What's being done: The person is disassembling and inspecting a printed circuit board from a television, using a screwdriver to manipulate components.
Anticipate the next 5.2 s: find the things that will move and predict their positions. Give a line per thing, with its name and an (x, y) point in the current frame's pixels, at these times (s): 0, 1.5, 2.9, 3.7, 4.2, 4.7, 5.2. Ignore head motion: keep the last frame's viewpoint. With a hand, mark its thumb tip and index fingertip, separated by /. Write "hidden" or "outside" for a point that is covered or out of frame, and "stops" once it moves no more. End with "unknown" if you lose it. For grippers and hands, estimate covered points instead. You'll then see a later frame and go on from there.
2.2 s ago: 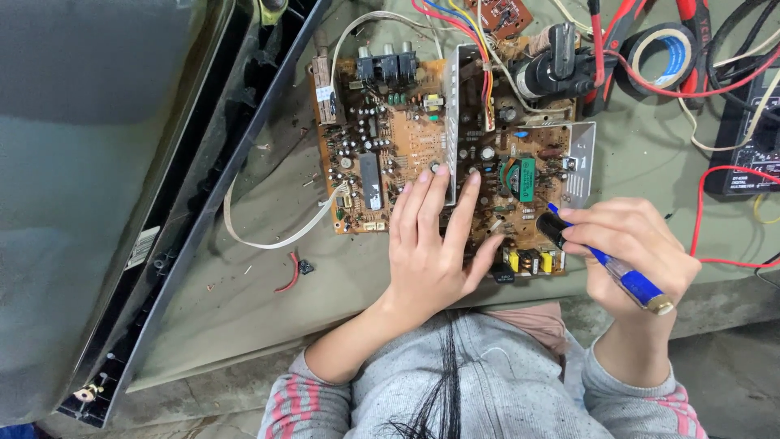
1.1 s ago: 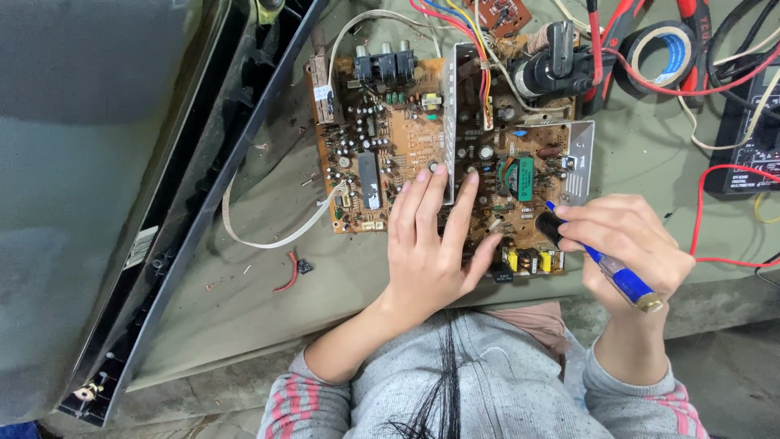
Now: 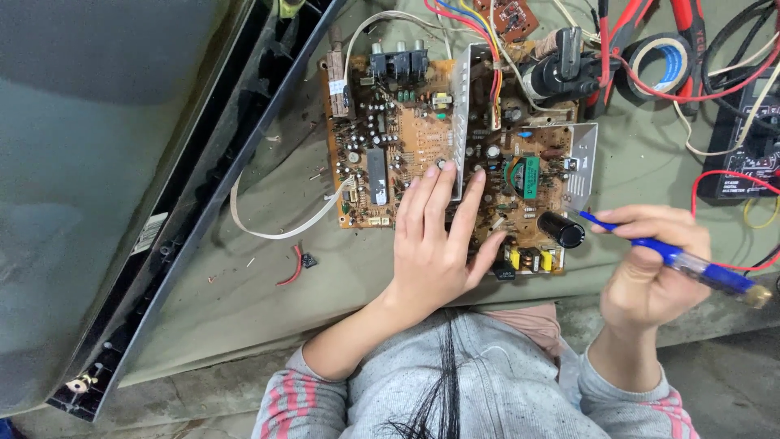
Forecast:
blue-handled screwdriver: (673, 256) (596, 254) (606, 248) (606, 256) (601, 249) (599, 251) (601, 239)
left hand: (503, 230)/(481, 177) (494, 232)/(472, 178) (500, 234)/(475, 182) (499, 233)/(476, 180) (499, 231)/(476, 177) (478, 229)/(473, 181) (476, 231)/(473, 184)
right hand: (644, 247)/(627, 230) (570, 238)/(579, 233) (586, 224)/(585, 227) (588, 223)/(600, 235) (573, 227)/(580, 226) (557, 235)/(571, 228) (584, 219)/(583, 222)

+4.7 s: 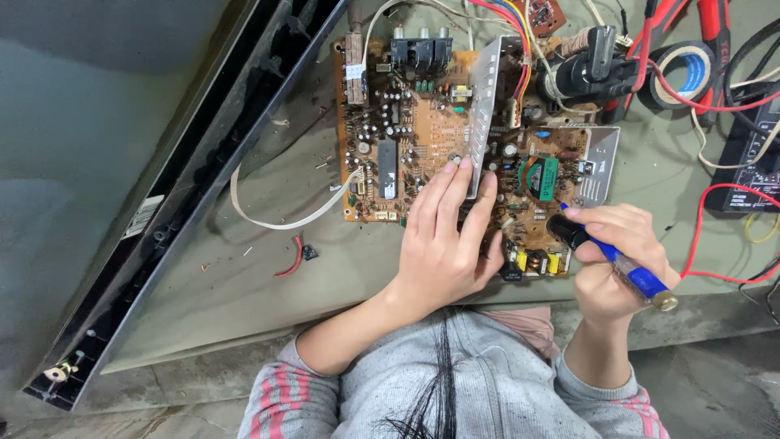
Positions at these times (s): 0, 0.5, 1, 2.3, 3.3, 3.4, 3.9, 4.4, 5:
blue-handled screwdriver: (618, 259) (620, 246) (624, 258) (558, 277) (564, 271) (564, 273) (547, 270) (559, 274) (558, 271)
left hand: (497, 229)/(494, 179) (494, 231)/(493, 182) (501, 235)/(488, 185) (502, 232)/(487, 181) (525, 291)/(527, 270) (511, 287)/(523, 276) (543, 302)/(547, 274) (538, 300)/(545, 278) (546, 291)/(543, 281)
right hand: (577, 240)/(588, 233) (602, 224)/(603, 228) (598, 228)/(601, 240) (532, 262)/(547, 250) (544, 269)/(553, 258) (538, 292)/(552, 258) (544, 306)/(541, 272) (540, 294)/(545, 274) (545, 279)/(547, 273)

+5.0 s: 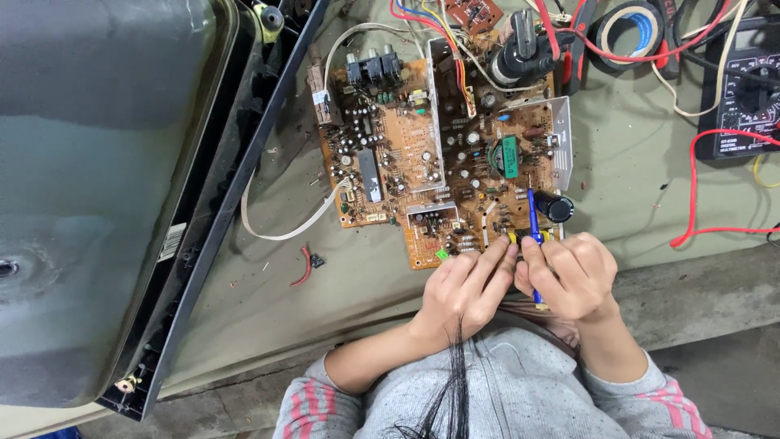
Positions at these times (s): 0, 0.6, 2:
right hand: (522, 254)/(527, 248) (522, 255)/(526, 246) (540, 255)/(537, 251)

